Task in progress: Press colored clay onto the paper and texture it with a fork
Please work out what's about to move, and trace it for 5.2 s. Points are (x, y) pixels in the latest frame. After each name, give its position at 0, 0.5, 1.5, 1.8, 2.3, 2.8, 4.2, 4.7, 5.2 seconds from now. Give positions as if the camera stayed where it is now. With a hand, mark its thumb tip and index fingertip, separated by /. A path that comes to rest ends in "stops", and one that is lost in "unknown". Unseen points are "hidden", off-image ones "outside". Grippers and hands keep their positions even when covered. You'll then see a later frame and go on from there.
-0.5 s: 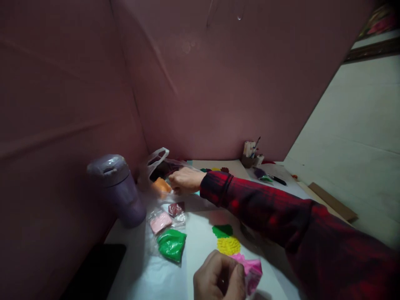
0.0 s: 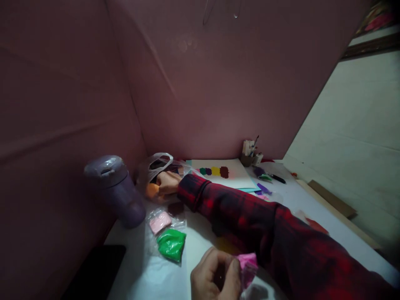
bright pink clay packet: hidden (236, 256) (239, 258) (230, 247) (236, 252) (250, 256) (225, 240) stops

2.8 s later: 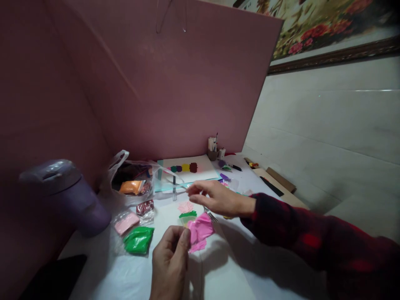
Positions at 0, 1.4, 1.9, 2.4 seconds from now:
bright pink clay packet: (200, 228) (184, 222) stops
left hand: (193, 229)/(191, 243) (171, 221)/(177, 239) stops
right hand: (189, 200)/(187, 198) (145, 165)/(145, 165) (146, 180)/(147, 176) (145, 168)/(144, 169)

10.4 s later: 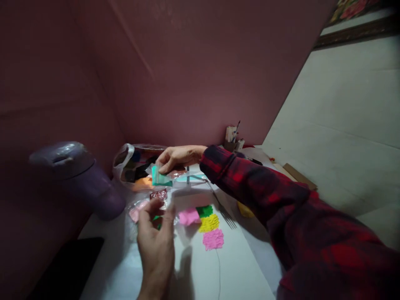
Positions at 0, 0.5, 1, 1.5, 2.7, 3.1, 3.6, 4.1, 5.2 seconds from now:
teal and brown clay packets: (168, 176) (168, 191) (172, 199) (180, 208) (169, 221) (170, 221) (170, 223) (203, 252) (213, 296)
small peach clay packet: (156, 176) (156, 176) (156, 176) (156, 176) (156, 176) (156, 175) (157, 161) (157, 163) (159, 167)
left hand: (174, 204)/(163, 200) (160, 195)/(155, 189) (167, 200)/(142, 182) (162, 198)/(161, 195) (159, 197)/(161, 193) (160, 204)/(163, 198) (161, 206)/(163, 199) (198, 224)/(204, 235) (206, 239)/(212, 263)
right hand: (158, 175)/(161, 175) (163, 167)/(166, 171) (170, 180)/(174, 185) (175, 192)/(178, 195) (164, 194)/(172, 198) (158, 170)/(156, 174) (165, 168)/(165, 171) (164, 179)/(162, 182) (142, 216)/(143, 215)

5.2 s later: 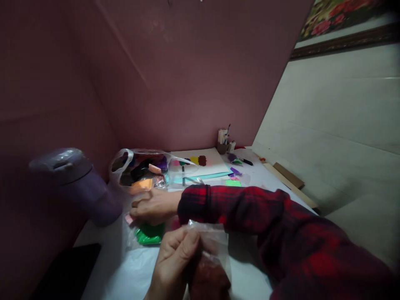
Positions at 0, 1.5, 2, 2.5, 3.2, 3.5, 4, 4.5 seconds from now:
teal and brown clay packets: (209, 277) hidden (105, 226) (123, 221) (143, 215) (146, 216) (178, 232) (188, 222)
pale pink clay packet: (131, 217) (238, 145) (224, 159) (211, 176) (205, 184) (200, 187) (175, 219) (180, 226)
right hand: (140, 219)/(141, 218) (237, 148)/(234, 153) (224, 159)/(222, 166) (210, 175)/(207, 182) (204, 184)/(203, 192) (202, 185)/(196, 189) (188, 218)/(175, 212) (233, 177)/(225, 176)

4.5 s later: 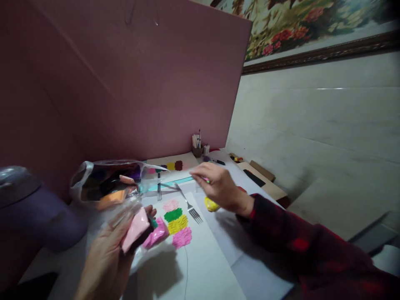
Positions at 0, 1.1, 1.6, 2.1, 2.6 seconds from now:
teal and brown clay packets: (150, 226) (171, 254) (152, 240) (153, 238) hidden
pale pink clay packet: (136, 230) (152, 267) (146, 228) (139, 229) (166, 265)
yellow clay packet: (211, 204) (208, 208) (208, 206) (178, 183) (169, 178)
left hand: (140, 206)/(140, 200) (156, 234)/(163, 232) (138, 212)/(146, 203) (141, 214)/(149, 207) (169, 236)/(182, 247)
right hand: (194, 177)/(189, 177) (210, 202)/(209, 201) (210, 192)/(211, 195) (183, 176)/(182, 176) (176, 166)/(179, 170)

